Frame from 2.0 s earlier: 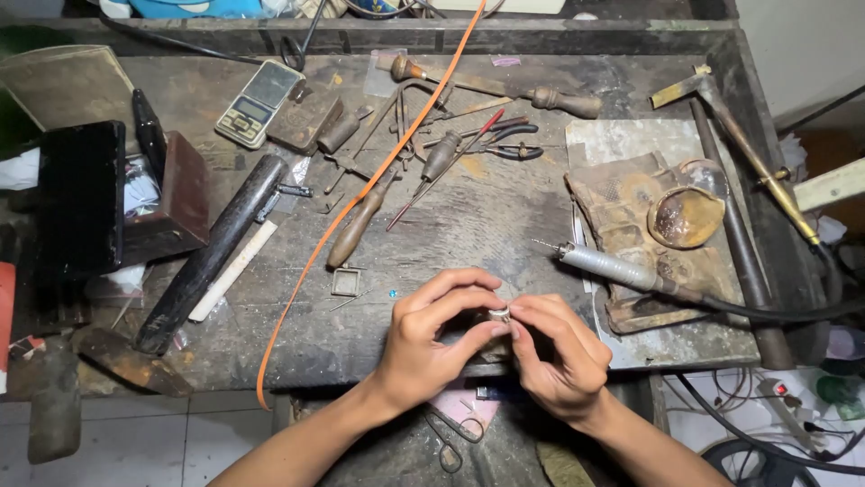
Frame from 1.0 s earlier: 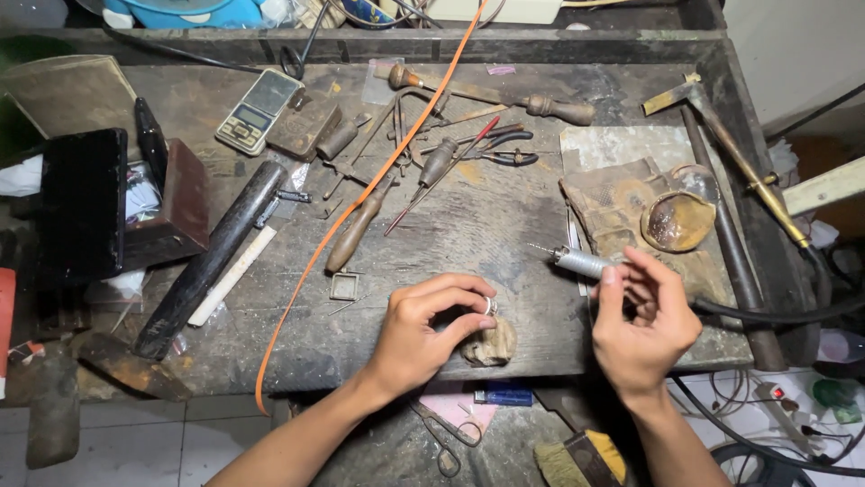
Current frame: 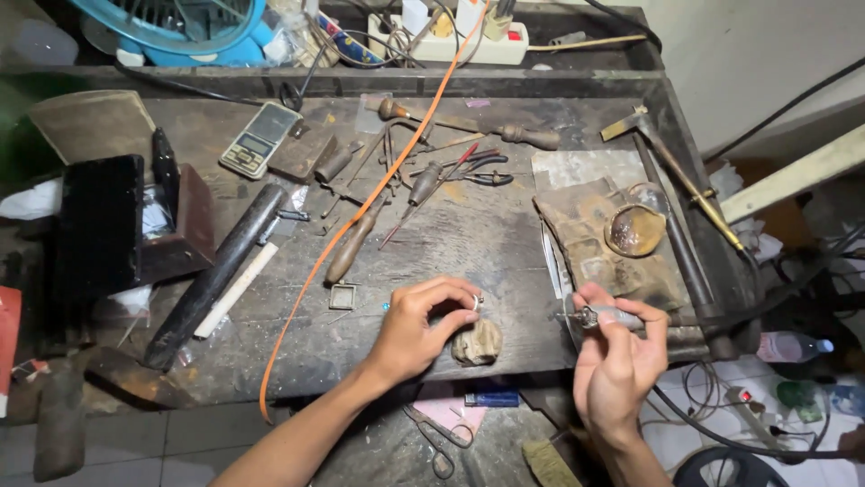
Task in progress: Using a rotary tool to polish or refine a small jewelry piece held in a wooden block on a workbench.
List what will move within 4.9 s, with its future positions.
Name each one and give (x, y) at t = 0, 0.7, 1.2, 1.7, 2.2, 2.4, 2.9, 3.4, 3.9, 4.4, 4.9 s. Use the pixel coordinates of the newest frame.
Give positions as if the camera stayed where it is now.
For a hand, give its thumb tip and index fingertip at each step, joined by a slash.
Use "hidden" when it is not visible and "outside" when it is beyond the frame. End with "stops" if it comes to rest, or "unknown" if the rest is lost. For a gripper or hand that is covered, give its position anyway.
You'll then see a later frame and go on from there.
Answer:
silver rotary tool handpiece: (619, 319) (634, 317) (608, 324) (602, 324) (592, 330) (591, 328) (574, 332) (569, 336) (567, 331) (568, 330) (579, 333)
right hand: (603, 316)/(620, 307) (599, 310)/(646, 304) (574, 319)/(621, 313) (568, 321)/(614, 314) (565, 326)/(605, 322) (566, 325)/(609, 313) (553, 333)/(585, 328) (544, 338)/(582, 329) (543, 335)/(580, 329) (546, 333)/(584, 324) (551, 333)/(590, 323)

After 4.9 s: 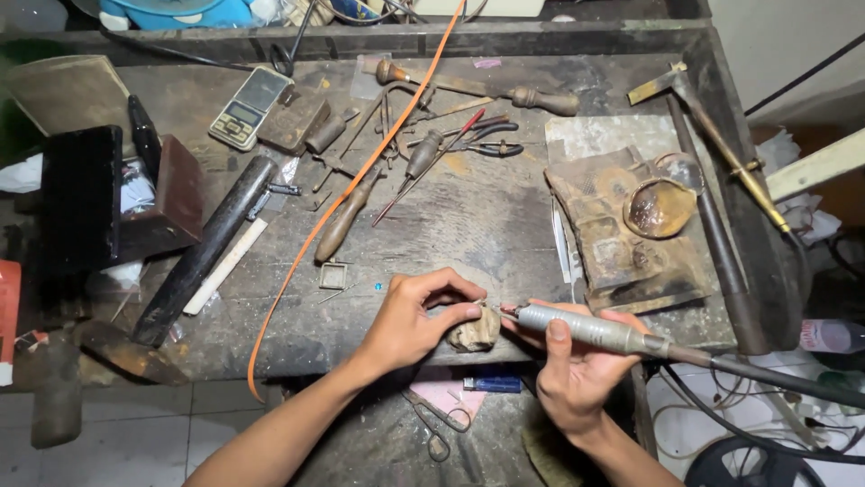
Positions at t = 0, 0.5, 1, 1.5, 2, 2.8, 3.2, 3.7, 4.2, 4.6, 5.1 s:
right hand: (553, 326)/(597, 317) (558, 321)/(606, 314) (554, 323)/(597, 318) (554, 323)/(598, 319) (544, 324)/(594, 319) (540, 324)/(585, 321) (540, 323)/(588, 315) (574, 324)/(604, 322) (559, 319)/(592, 318) (553, 318)/(588, 315) (540, 314)/(583, 302)

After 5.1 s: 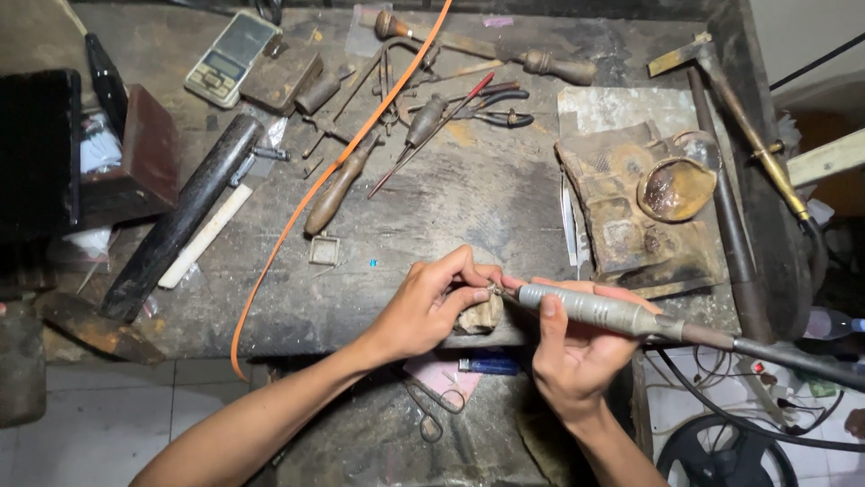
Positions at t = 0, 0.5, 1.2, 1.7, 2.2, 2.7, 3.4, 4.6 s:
right hand: (549, 299)/(597, 288) (547, 298)/(576, 290) (562, 308)/(595, 301) (555, 304)/(585, 298) (540, 303)/(567, 302) (538, 304)/(561, 299) (553, 306)/(577, 299) (532, 307)/(563, 301)

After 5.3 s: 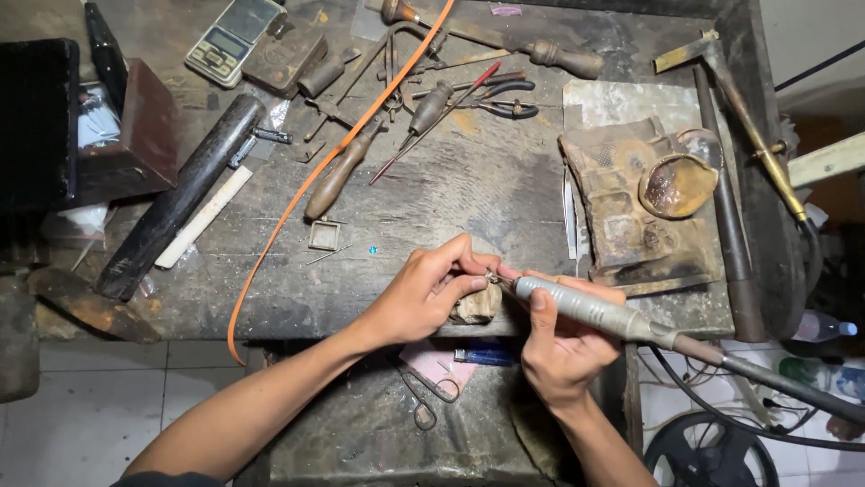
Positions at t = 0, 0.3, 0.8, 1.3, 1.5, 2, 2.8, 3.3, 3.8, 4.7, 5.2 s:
right hand: (539, 289)/(555, 281) (534, 291)/(556, 283) (528, 290)/(552, 285) (525, 291)/(548, 284) (544, 286)/(569, 284) (535, 291)/(560, 285) (536, 290)/(562, 284) (517, 294)/(546, 290) (513, 287)/(547, 288) (554, 299)/(563, 293) (576, 289)/(570, 285)

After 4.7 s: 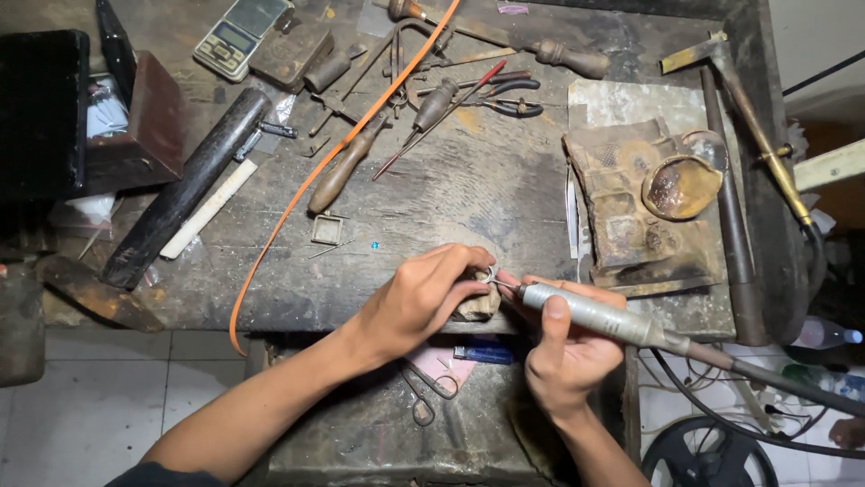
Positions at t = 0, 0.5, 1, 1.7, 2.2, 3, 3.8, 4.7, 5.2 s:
small silver ring: (491, 275) (489, 277) (494, 277) (476, 253) (481, 270) (420, 264) stops
silver rotary tool handpiece: (589, 313) (597, 301) (599, 304) (603, 306) (605, 304) (610, 304) (597, 310) (562, 328) (590, 320)
long white stick: (210, 208) (210, 208) (210, 208) (210, 208) (210, 208) (210, 208) (203, 203) (436, 335) (282, 257)
left hand: (486, 288)/(481, 267) (488, 288)/(488, 267) (485, 278)/(491, 272) (471, 260)/(481, 241) (473, 273)/(487, 255) (418, 364)/(448, 347) (205, 206)/(214, 183) (443, 323)/(453, 305) (292, 249)/(281, 219)
right hand: (554, 295)/(563, 289) (576, 286)/(570, 282) (576, 289)/(571, 281) (581, 293)/(584, 288) (584, 292)/(601, 287) (594, 292)/(614, 294) (585, 299)/(602, 300) (534, 323)/(564, 314) (567, 311)/(595, 306)

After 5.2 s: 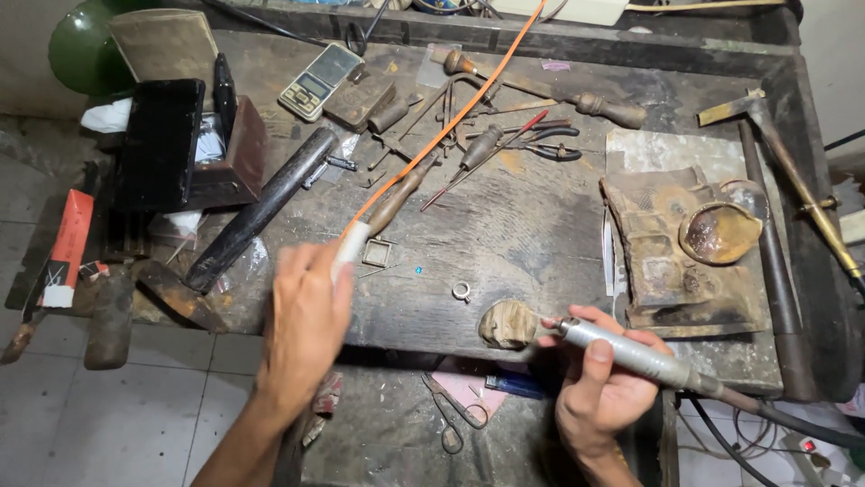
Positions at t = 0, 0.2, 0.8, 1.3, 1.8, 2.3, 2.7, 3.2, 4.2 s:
small silver ring: (461, 291) (461, 291) (520, 298) stops
silver rotary tool handpiece: (626, 352) (628, 345) (630, 326) (626, 335) (616, 339) (614, 340) (614, 340) (615, 341) (605, 344)
left hand: (350, 267)/(342, 239) (425, 299)/(439, 271) (518, 301)/(525, 291) (521, 297)/(518, 295) (519, 300)/(509, 298) (517, 297)/(507, 297) (516, 297)/(507, 298) (519, 299)/(505, 298) (511, 299)/(501, 298)
right hand: (602, 342)/(631, 339) (600, 330)/(638, 332) (614, 319)/(623, 308) (606, 325)/(618, 316) (594, 325)/(611, 322) (588, 325)/(606, 320) (589, 325)/(606, 321) (587, 325)/(606, 321) (567, 320)/(587, 315)

